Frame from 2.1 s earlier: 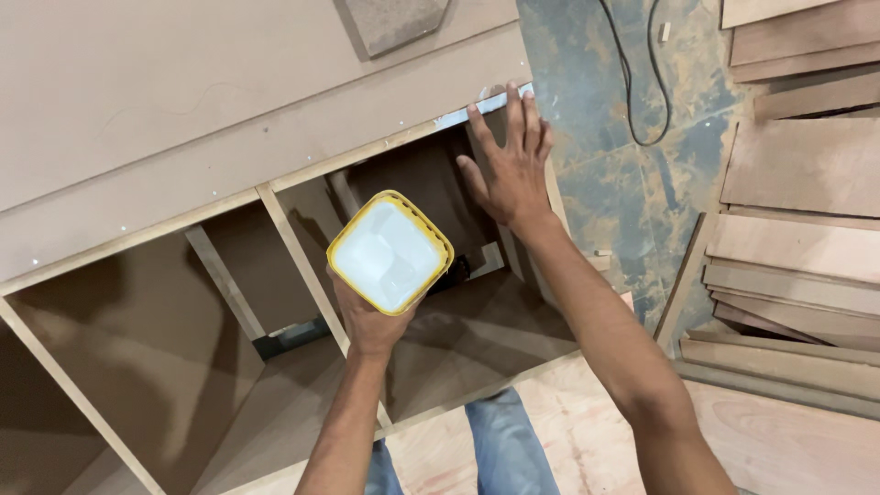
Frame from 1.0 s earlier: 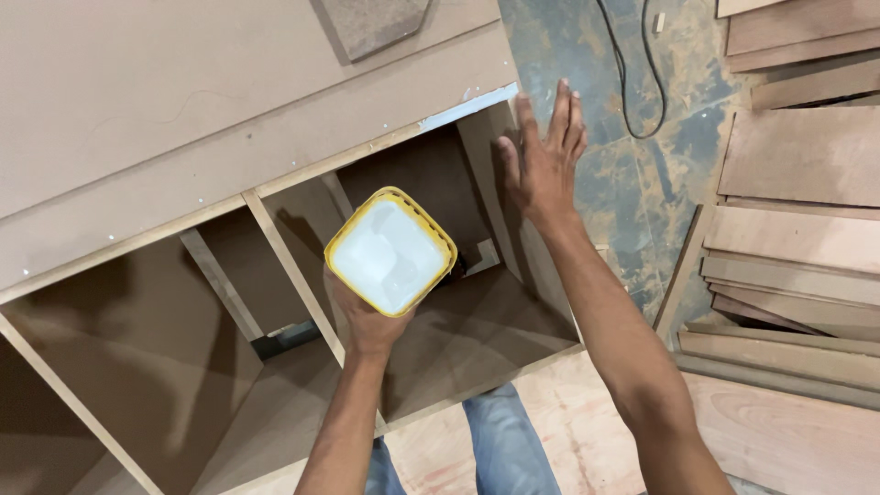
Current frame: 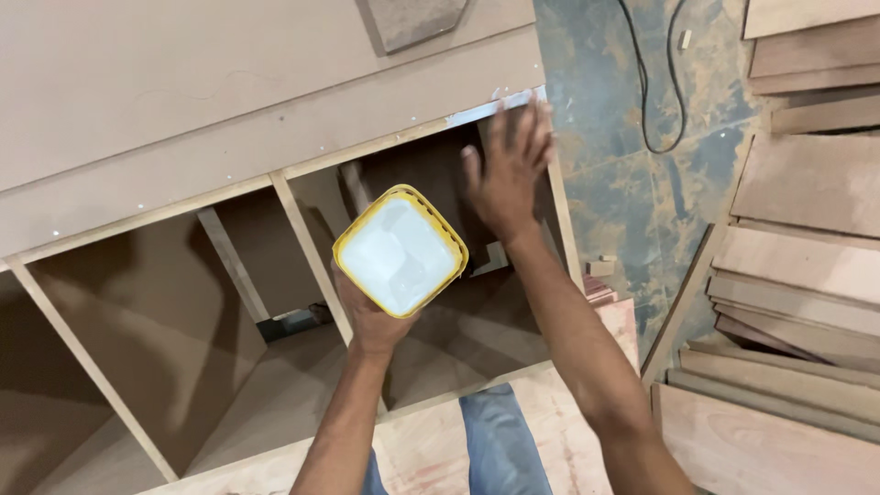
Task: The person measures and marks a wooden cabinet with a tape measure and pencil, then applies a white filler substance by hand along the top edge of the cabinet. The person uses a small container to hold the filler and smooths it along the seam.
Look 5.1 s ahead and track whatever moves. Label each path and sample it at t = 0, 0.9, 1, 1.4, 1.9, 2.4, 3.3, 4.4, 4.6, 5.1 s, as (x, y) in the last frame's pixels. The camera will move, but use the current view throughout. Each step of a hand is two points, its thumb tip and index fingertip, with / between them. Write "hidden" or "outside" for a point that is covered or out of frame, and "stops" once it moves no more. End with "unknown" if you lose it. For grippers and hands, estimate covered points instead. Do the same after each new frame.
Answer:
small yellow tub of white filler: (400, 252) (311, 243) (291, 234) (290, 186) (268, 241) (268, 236) (302, 235) (285, 248) (272, 251) (269, 251)
left hand: (435, 279)/(379, 229) (330, 250)/(239, 238) (325, 254)/(203, 233) (328, 223)/(216, 183) (321, 268)/(215, 223) (323, 266)/(212, 225) (351, 265)/(251, 230) (336, 272)/(230, 234) (326, 276)/(218, 237) (324, 271)/(217, 236)
right hand: (468, 153)/(497, 104) (325, 348)/(332, 236) (330, 350)/(333, 237) (405, 275)/(396, 218) (447, 177)/(501, 118) (441, 193)/(460, 130) (454, 184)/(478, 119) (414, 187)/(446, 122) (424, 180)/(460, 116) (427, 184)/(456, 117)

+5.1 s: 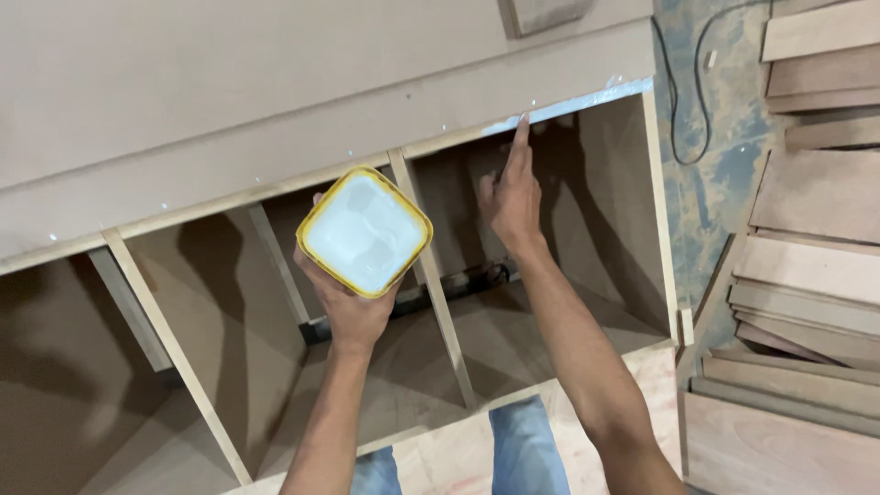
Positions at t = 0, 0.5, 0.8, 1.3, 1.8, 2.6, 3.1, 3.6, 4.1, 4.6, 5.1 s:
small yellow tub of white filler: (364, 232) (362, 235) (360, 236) (365, 231) (403, 217) (317, 242) (253, 250) (265, 268) (253, 268) (252, 274) (275, 271)
left hand: (409, 254)/(323, 214) (405, 260)/(315, 217) (401, 262)/(313, 218) (409, 259)/(320, 216) (447, 245)/(358, 200) (355, 269)/(246, 232) (305, 265)/(188, 243) (314, 292)/(211, 262) (302, 295)/(198, 271) (305, 294)/(194, 267) (324, 294)/(221, 258)
right hand: (485, 181)/(524, 119) (468, 194)/(495, 134) (508, 182)/(507, 129) (478, 193)/(476, 135) (537, 176)/(573, 115) (329, 345)/(346, 247) (439, 251)/(435, 197) (425, 188)/(462, 139) (403, 182)/(459, 143) (410, 181)/(436, 157) (438, 191)/(464, 142)

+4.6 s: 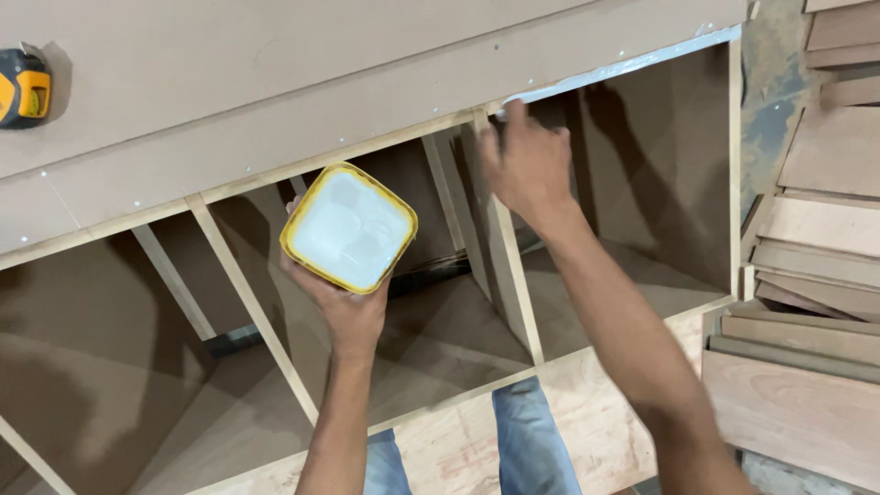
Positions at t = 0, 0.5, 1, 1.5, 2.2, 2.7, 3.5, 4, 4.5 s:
small yellow tub of white filler: (348, 228) (372, 225) (374, 225) (366, 227) (359, 228) (358, 229) (371, 231) (378, 229) (384, 229)
left hand: (397, 250)/(295, 219) (417, 249)/(322, 211) (419, 249)/(325, 211) (412, 251)/(318, 212) (407, 251)/(308, 214) (404, 252)/(306, 216) (415, 253)/(320, 216) (421, 252)/(329, 217) (430, 251)/(337, 218)
right hand: (488, 136)/(512, 112) (509, 149)/(542, 96) (504, 154)/(530, 100) (513, 133)/(552, 92) (459, 151)/(501, 104) (457, 150)/(486, 108) (499, 138)/(526, 90) (493, 153)/(510, 107) (545, 136)/(582, 92)

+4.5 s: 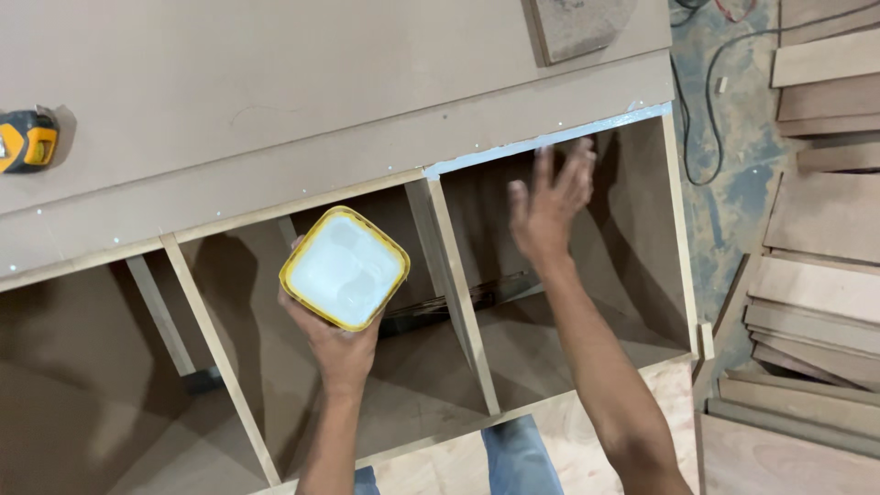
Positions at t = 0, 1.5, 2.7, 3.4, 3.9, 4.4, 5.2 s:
small yellow tub of white filler: (345, 268) (181, 341) (158, 275) (190, 282) (192, 290) (188, 292) (203, 292)
left hand: (390, 290)/(300, 257) (219, 364)/(109, 328) (203, 292)/(64, 267) (229, 307)/(131, 265) (226, 313)/(126, 271) (230, 316)/(119, 276) (247, 316)/(143, 275)
right hand: (514, 184)/(545, 145) (449, 234)/(490, 184) (188, 388)/(208, 275) (391, 230)/(449, 182) (394, 214)/(447, 175) (393, 227)/(424, 183) (410, 212)/(431, 169)

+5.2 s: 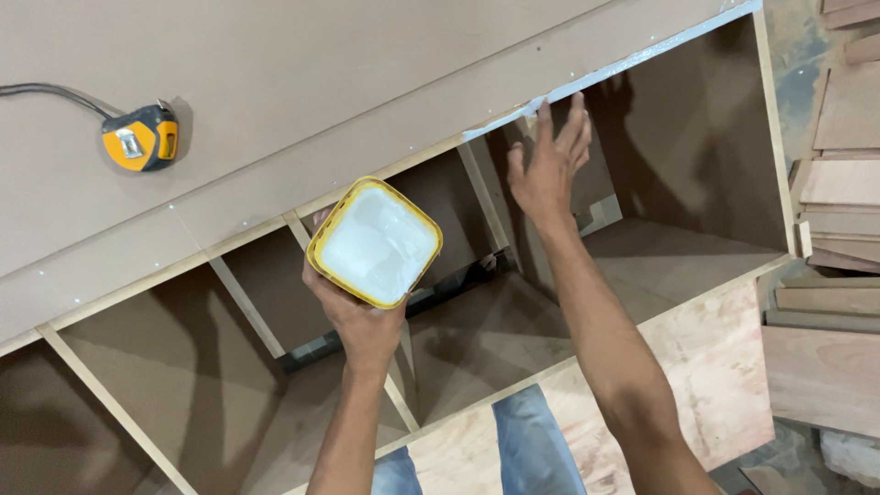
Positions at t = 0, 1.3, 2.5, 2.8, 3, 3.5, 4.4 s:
small yellow tub of white filler: (374, 243) (370, 246) (363, 250) (357, 253) (355, 257) (348, 268) outside
left hand: (413, 264)/(321, 233) (407, 265)/(316, 237) (398, 273)/(308, 245) (393, 273)/(304, 248) (389, 274)/(299, 248) (386, 285)/(288, 257) outside
right hand: (518, 150)/(543, 99) (473, 168)/(509, 113) (477, 176)/(510, 116) (454, 186)/(485, 119) (459, 190)/(490, 126) (486, 201)/(509, 138) outside

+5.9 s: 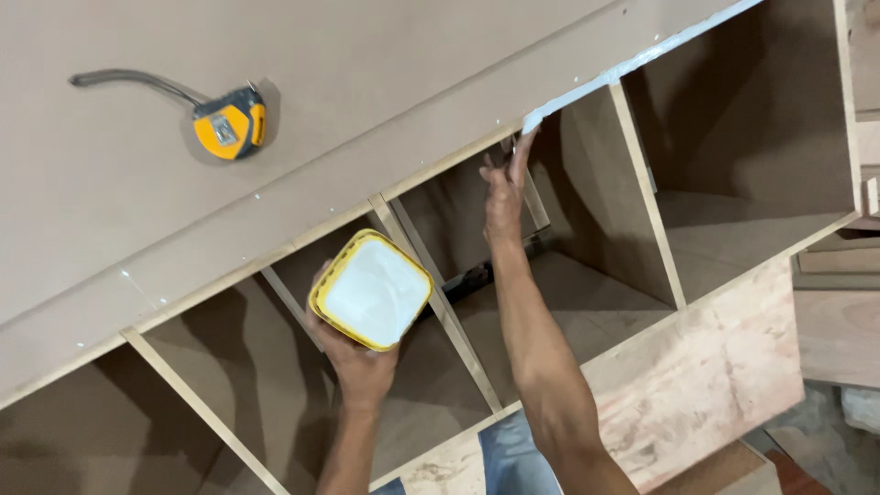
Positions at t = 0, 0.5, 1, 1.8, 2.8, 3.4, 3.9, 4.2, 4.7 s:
left hand: (405, 314)/(321, 280) (405, 310)/(324, 278) (411, 305)/(324, 279) (414, 310)/(326, 286) (414, 313)/(325, 290) (414, 313)/(324, 290) (420, 319)/(332, 293) stops
right hand: (488, 171)/(536, 120) (487, 172)/(536, 123) (482, 187)/(503, 136) (504, 158)/(544, 99) (487, 167)/(527, 111) (459, 190)/(479, 139) (507, 159)/(551, 96) (498, 185)/(520, 120) (524, 159)/(534, 101)

